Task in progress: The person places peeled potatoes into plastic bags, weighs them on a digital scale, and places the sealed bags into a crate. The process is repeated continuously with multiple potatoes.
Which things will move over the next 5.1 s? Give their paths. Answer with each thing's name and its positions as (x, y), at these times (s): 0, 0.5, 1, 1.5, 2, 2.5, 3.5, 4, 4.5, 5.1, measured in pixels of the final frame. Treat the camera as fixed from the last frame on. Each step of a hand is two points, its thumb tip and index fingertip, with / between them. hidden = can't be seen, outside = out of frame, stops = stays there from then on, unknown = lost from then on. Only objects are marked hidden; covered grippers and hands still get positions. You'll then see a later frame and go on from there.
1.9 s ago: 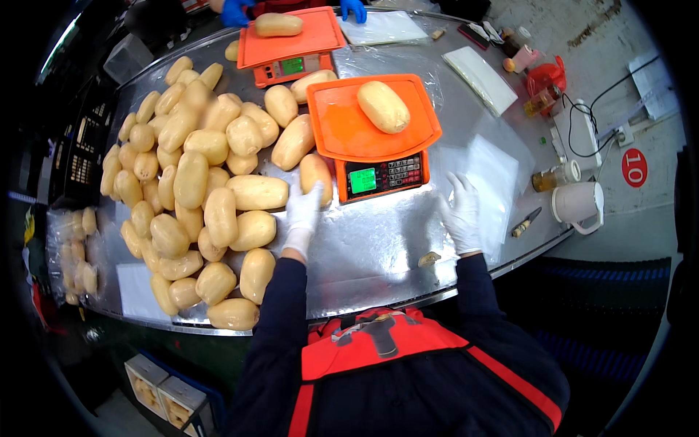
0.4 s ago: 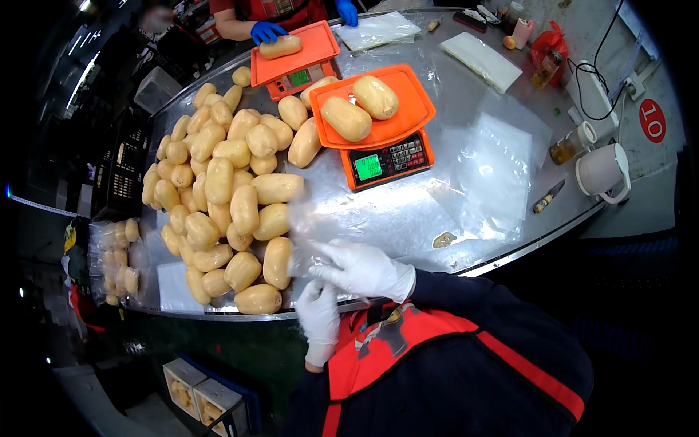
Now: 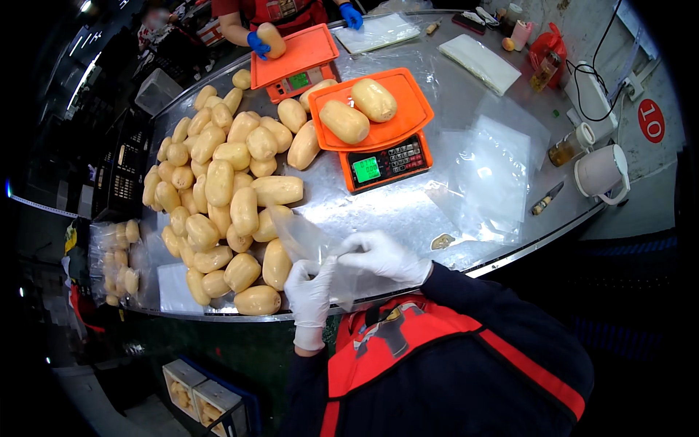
peeled potato: (374, 99) (374, 99) (374, 99) (380, 108) (395, 258) (386, 230) (348, 223) (336, 220) (327, 208) (327, 208)
peeled potato: (344, 121) (344, 121) (344, 121) (344, 121) (344, 121) (344, 121) (344, 121) (344, 121) (344, 121) (372, 128)
clear plastic bag: (311, 249) (340, 233) (339, 237) (334, 231) (337, 236) (329, 248) (343, 226) (342, 227) (341, 220) (349, 228)
left hand: (330, 261)/(323, 273) (350, 253)/(342, 230) (344, 261)/(349, 238) (349, 247)/(355, 229) (355, 243)/(352, 225) (385, 244)/(379, 222) (378, 262)/(377, 237) (382, 255)/(385, 231) (354, 240)/(357, 214) (340, 207)/(339, 195)
right hand: (342, 261)/(335, 250) (372, 236)/(372, 232) (389, 168)/(386, 154) (383, 106)/(388, 100) (408, 249)/(398, 237) (390, 244)/(394, 229) (362, 244)/(362, 218) (350, 243)/(349, 220) (384, 250)/(365, 246) (370, 126)/(375, 103)

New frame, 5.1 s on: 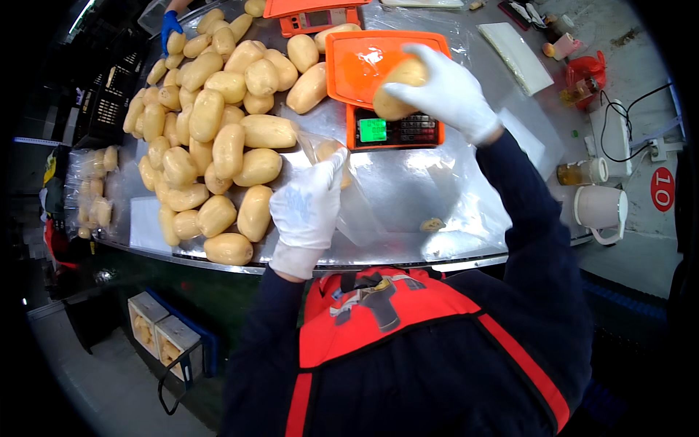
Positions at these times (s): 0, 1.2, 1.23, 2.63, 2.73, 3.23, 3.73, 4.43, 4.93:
peeled potato: (400, 90) (367, 188) (366, 186) (323, 180) (319, 181) (318, 193) (323, 199) (451, 210) (451, 215)
clear plastic bag: (344, 191) (352, 174) (352, 173) (320, 185) (317, 188) (311, 195) (325, 203) (324, 204) (338, 186)
left hand: (341, 168)/(342, 154) (399, 203)/(395, 201) (400, 203)/(395, 201) (357, 207)/(357, 191) (352, 204)/(352, 190) (357, 223)/(355, 209) (291, 187)/(295, 184) (328, 227)/(276, 215) (380, 242)/(360, 203)
right hand: (398, 87)/(408, 62) (390, 215)/(390, 196) (390, 215)/(389, 197) (339, 204)/(342, 169) (337, 204)/(337, 167) (329, 209)/(330, 172) (333, 229)/(336, 183) (469, 218)/(476, 198) (390, 213)/(382, 197)

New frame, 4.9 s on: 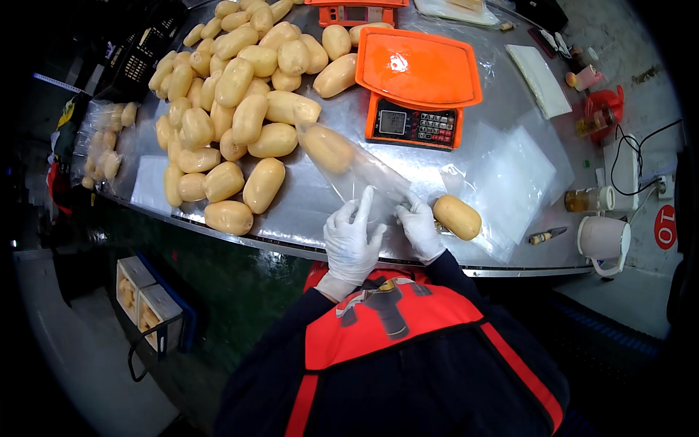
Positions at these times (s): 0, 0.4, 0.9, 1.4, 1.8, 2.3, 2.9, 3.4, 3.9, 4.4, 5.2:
peeled potato: (325, 147) (325, 147) (325, 147) (312, 157) (319, 161) (330, 147) (323, 149) (331, 155) stops
peeled potato: (457, 217) (457, 217) (457, 217) (457, 217) (457, 217) (457, 217) (457, 217) (457, 217) (458, 211) (365, 230) (361, 189)
clear plastic bag: (349, 169) (334, 162) (327, 157) (322, 165) (323, 167) (336, 174) (335, 177) (343, 179) (340, 182) (332, 178) (324, 179)
left hand: (382, 232)/(369, 188) (359, 200)/(362, 172) (370, 194)/(372, 182) (365, 195)/(367, 186) (360, 197)/(364, 187) (376, 226)/(387, 211) (366, 231)/(372, 225) (329, 208)/(332, 190) (328, 206)/(327, 188) (333, 217)/(334, 200) (355, 228)/(365, 207)
right hand: (396, 208)/(390, 192) (370, 202)/(357, 198) (334, 176)/(342, 148) (322, 175)/(334, 152) (341, 160)/(337, 148) (347, 150)/(332, 146) (329, 155)/(317, 156) (355, 229)/(339, 216) (452, 223)/(471, 196) (386, 215)/(353, 226) (355, 189)/(363, 176)

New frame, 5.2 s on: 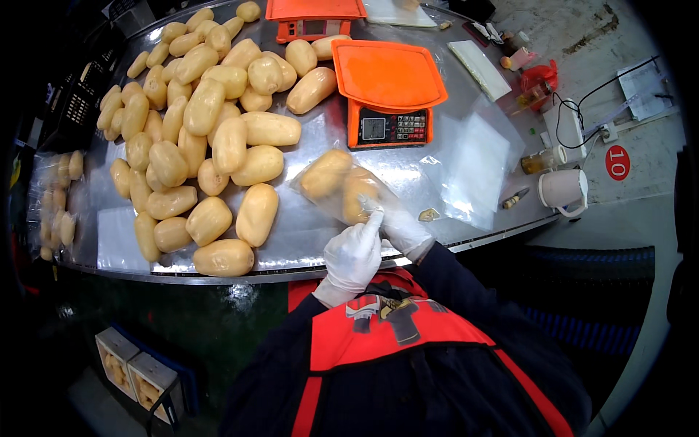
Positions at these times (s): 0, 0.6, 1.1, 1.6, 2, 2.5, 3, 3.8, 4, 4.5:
peeled potato: (325, 174) (325, 174) (325, 164) (441, 298) (482, 374) (473, 350) hidden hidden hidden hidden
peeled potato: (363, 196) (347, 191) (346, 179) (478, 332) (499, 376) (484, 347) hidden hidden hidden hidden
clear plastic bag: (347, 190) (340, 194) (367, 185) (479, 330) (501, 375) (483, 345) hidden hidden hidden hidden
clear plastic bag: hidden hidden hidden hidden hidden hidden (471, 173) (465, 174) (469, 170) (323, 197)
left hand: (372, 233)/(381, 210) (369, 244)/(382, 228) (320, 198)/(334, 182) (483, 342)/(486, 345) (486, 326)/(492, 314) (443, 323)/(447, 314) (426, 307)/(433, 293) (361, 263)/(364, 251) (367, 246)/(365, 230) (334, 220)/(331, 217)
right hand: (360, 197)/(359, 184) (341, 212)/(357, 211) (405, 237)/(428, 190) (459, 329)/(479, 309) (506, 377)/(506, 375) (492, 344)/(500, 343) (456, 212)/(463, 204) (452, 188)/(454, 193) (463, 177)/(462, 179) (348, 227)/(349, 216)

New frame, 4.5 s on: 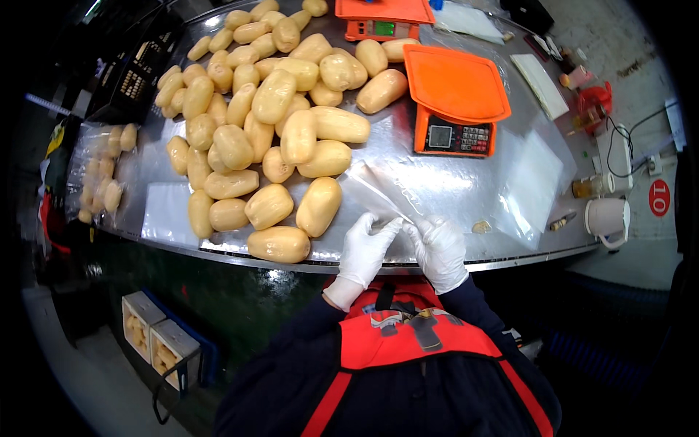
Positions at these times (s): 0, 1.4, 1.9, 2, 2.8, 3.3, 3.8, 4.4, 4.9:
clear plastic bag: (388, 197) (328, 212) (218, 217) (221, 215) (252, 201) (299, 216) (336, 214) (350, 206) (376, 196)
peeled potato: (298, 137) (298, 137) (300, 144) (300, 146) (350, 235) (367, 225) (386, 222) (391, 212) (378, 199)
left hand: (395, 220)/(391, 217) (412, 252)/(424, 228) (256, 269)/(242, 245) (255, 266)/(243, 240) (299, 215)/(291, 193) (361, 233)/(355, 204) (389, 231)/(388, 198) (399, 232)/(403, 196) (433, 240)/(436, 210)
right hand: (408, 229)/(410, 218) (392, 230)/(383, 224) (312, 128)/(281, 126) (307, 133)/(280, 130) (361, 241)/(337, 222) (373, 221)/(360, 220) (393, 219)/(381, 217) (406, 210)/(391, 214) (411, 194)/(391, 190)

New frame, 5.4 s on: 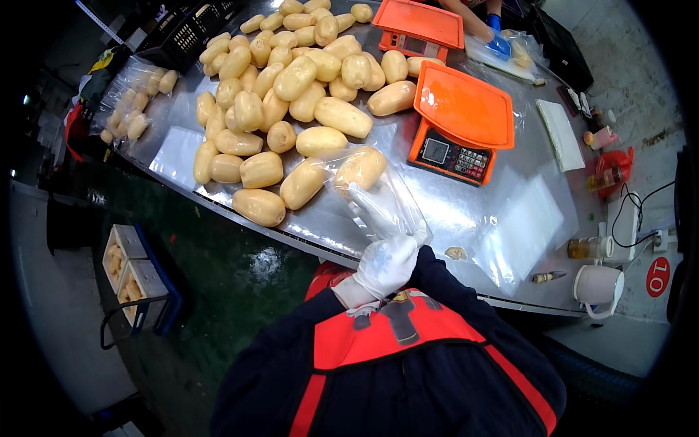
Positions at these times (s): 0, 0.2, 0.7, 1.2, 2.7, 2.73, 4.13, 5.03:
clear plastic bag: (374, 197) (379, 197) (376, 191) (366, 179) (375, 187) (375, 187) (391, 201) (346, 176)
peeled potato: (359, 173) (368, 171) (365, 163) (368, 170) (368, 170) (368, 170) (368, 170) (329, 154)
peeled potato: (281, 137) (281, 137) (281, 137) (281, 137) (420, 242) (421, 240) (409, 217) (352, 184)
left hand: (413, 250)/(421, 239) (409, 245)/(418, 230) (398, 237)/(406, 227) (376, 220)/(390, 209) (387, 234)/(401, 214) (388, 233)/(401, 212) (420, 246)/(445, 222) (323, 158)/(332, 135)
right hand: (363, 185)/(362, 164) (370, 188)/(371, 175) (379, 167)/(370, 159) (378, 253)/(373, 246) (434, 235)/(410, 230) (435, 235)/(412, 228) (405, 216)/(410, 207) (382, 198)/(382, 154)

